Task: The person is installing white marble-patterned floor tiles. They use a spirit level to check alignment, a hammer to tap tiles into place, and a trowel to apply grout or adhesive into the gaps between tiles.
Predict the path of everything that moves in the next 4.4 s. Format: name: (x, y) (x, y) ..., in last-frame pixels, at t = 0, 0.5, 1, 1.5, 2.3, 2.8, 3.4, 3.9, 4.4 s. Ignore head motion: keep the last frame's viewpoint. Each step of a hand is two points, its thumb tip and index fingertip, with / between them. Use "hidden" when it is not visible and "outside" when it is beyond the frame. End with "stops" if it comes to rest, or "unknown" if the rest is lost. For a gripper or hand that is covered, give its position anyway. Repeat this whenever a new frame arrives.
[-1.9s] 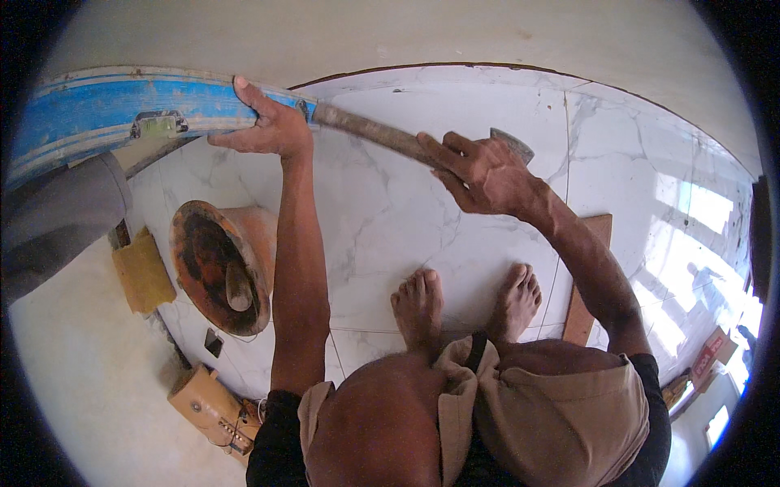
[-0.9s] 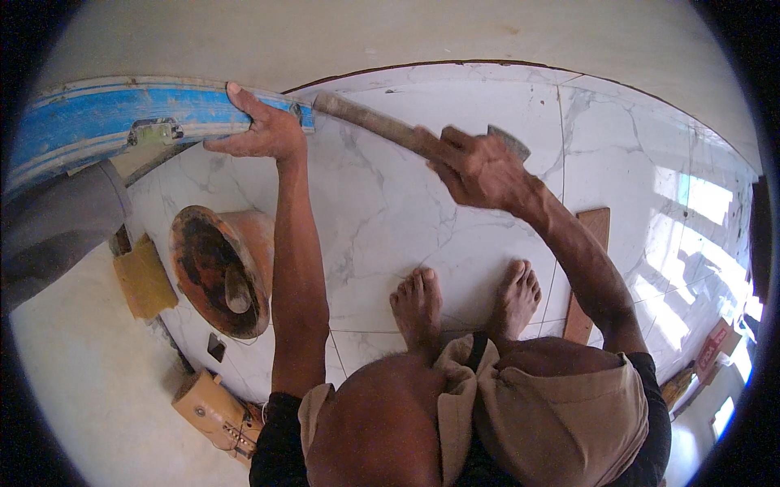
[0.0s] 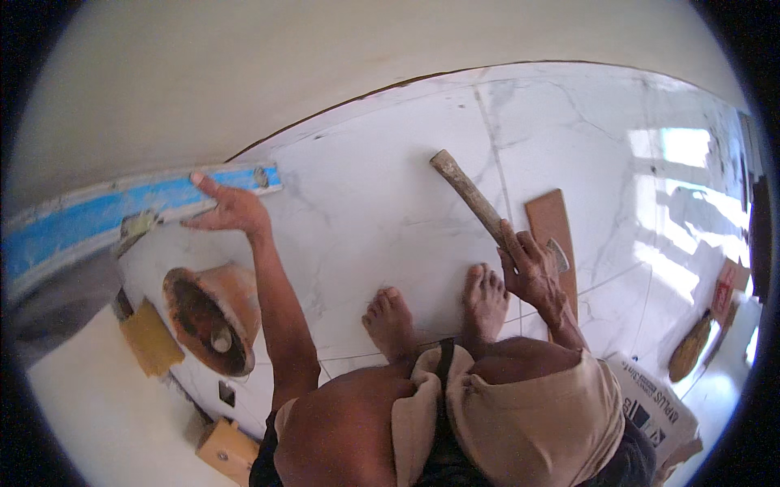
blue spirit level: (134, 205) (181, 188) (247, 156) (329, 151) (637, 238) (598, 261) (603, 260) (616, 232) (616, 232)
wooden-handled hatchet hammer: (492, 220) (515, 226) (513, 230) (565, 272) stops
left hand: (196, 174)/(175, 211) (273, 146)/(210, 174) (345, 120)/(277, 130) (421, 157)/(390, 134) (553, 192)/(544, 168) (581, 170)/(583, 163) (505, 148)/(514, 143) (726, 330)/(711, 352) unknown
right hand: (505, 254)/(505, 223) (519, 264)/(528, 233) (510, 274)/(525, 236) (534, 241)/(556, 155) (643, 250)/(659, 257) (597, 265)/(615, 276) (585, 295)/(585, 296) outside outside

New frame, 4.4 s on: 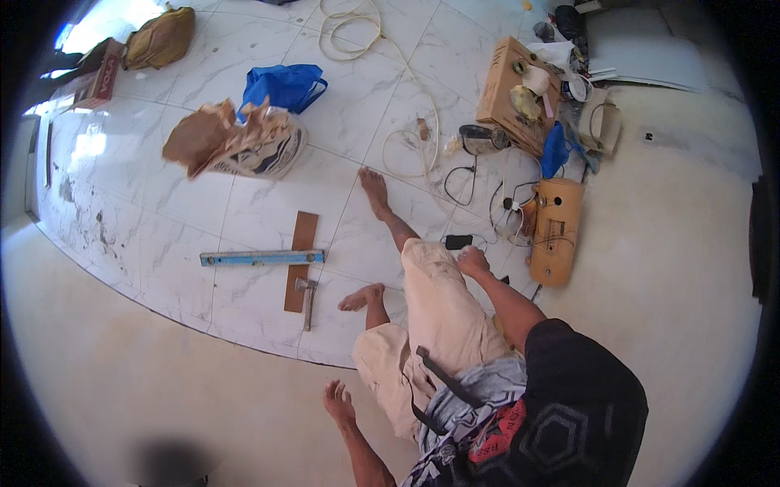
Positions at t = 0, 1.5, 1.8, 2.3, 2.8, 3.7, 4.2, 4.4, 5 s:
left hand: (326, 387)/(331, 382) (322, 188)/(331, 196) (273, 89)/(276, 97) (197, 1)/(205, 3) unknown
right hand: (457, 255)/(461, 257) (482, 44)/(481, 49) (449, 16)/(450, 22) unknown

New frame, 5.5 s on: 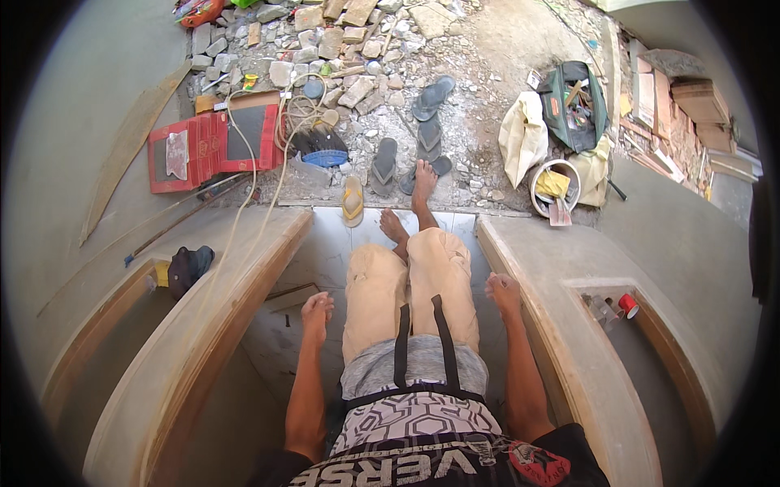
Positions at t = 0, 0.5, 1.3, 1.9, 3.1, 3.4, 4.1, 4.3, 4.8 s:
left hand: (323, 298)/(327, 294) (493, 194)/(483, 187) (348, 191)/(357, 186) (322, 219)/(329, 217) (277, 174)/(282, 175) (269, 145)/(276, 146) (295, 43)/(301, 49) (299, 39)/(303, 47) (304, 65)/(312, 63)
right hand: (490, 274)/(488, 278) (588, 129)/(575, 95) (542, 201)/(541, 201) (507, 147)/(508, 144) (481, 185)/(479, 190) (476, 178)/(476, 181) (510, 129)/(505, 131) (502, 132)/(494, 133) (494, 144)/(486, 144)

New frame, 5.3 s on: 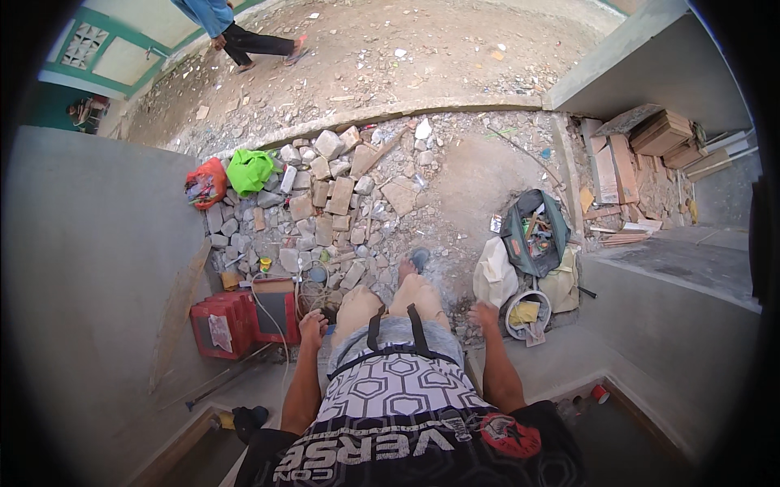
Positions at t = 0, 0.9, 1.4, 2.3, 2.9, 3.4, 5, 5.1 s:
left hand: (318, 315)/(318, 309) (344, 333)/(345, 328) (352, 326)/(352, 321) (357, 315)/(358, 311) (311, 245)/(315, 241) (335, 213)/(338, 210) (376, 237)/(383, 240) (378, 237)/(385, 241)
right hand: (478, 301)/(474, 302) (496, 275)/(494, 275) (505, 285)/(502, 287) (460, 204)/(464, 204) (432, 164)/(441, 164) (324, 140)/(334, 138) (354, 219)/(359, 217) (358, 219)/(363, 217)

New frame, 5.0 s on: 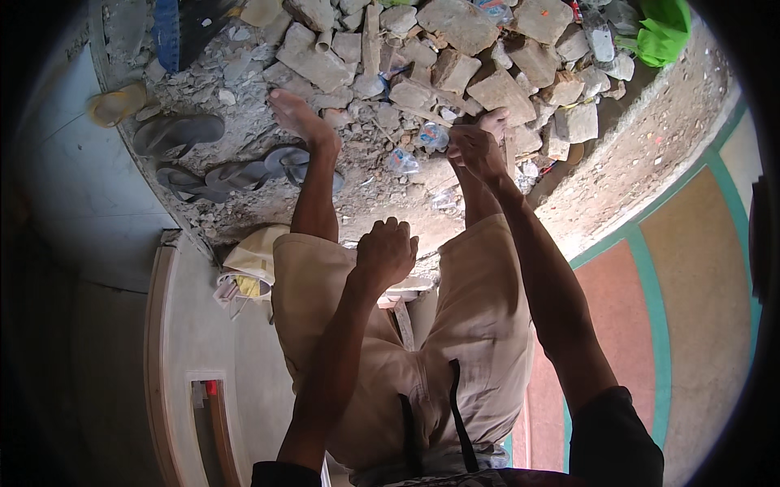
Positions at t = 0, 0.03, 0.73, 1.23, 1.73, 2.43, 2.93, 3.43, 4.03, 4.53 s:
small rubble chip: hidden hidden hidden (396, 139) (394, 164) (404, 205) (434, 293) (302, 399) (180, 469) hidden
left hand: (412, 240)/(398, 239) (410, 241)/(396, 240) (393, 261)/(379, 257) (391, 256)/(383, 248) (387, 185)/(372, 178) (387, 180)/(388, 186) (438, 273)/(434, 277) (363, 432)/(359, 417) (177, 465)/(178, 460) (107, 440)/(101, 430)
right hand: (455, 135)/(451, 133) (449, 134)/(445, 134) (374, 137)/(385, 130) (385, 138)/(387, 138) (403, 165)/(399, 168) (423, 214)/(419, 215) (451, 312)/(442, 304) (411, 442)/(389, 442) (193, 484)/(173, 474) unknown

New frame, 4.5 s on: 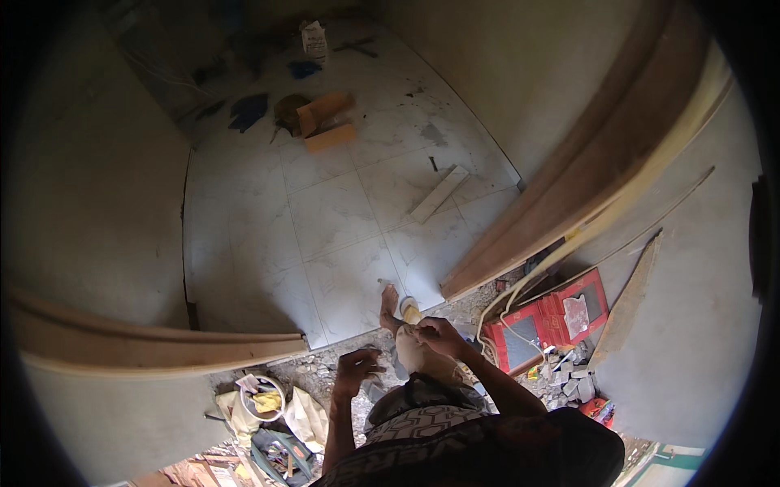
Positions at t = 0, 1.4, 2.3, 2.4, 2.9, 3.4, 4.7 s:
small rubble chip: hidden (372, 66) (381, 7) (377, 1) outside outside hidden
left hand: (372, 358)/(377, 355) (370, 65)/(371, 67) (378, 6)/(378, 5) (374, 0)/outside outside outside outside
right hand: (415, 334)/(414, 330) (381, 67)/(382, 68) (384, 7)/(384, 10) (379, 2)/(379, 5) outside outside outside

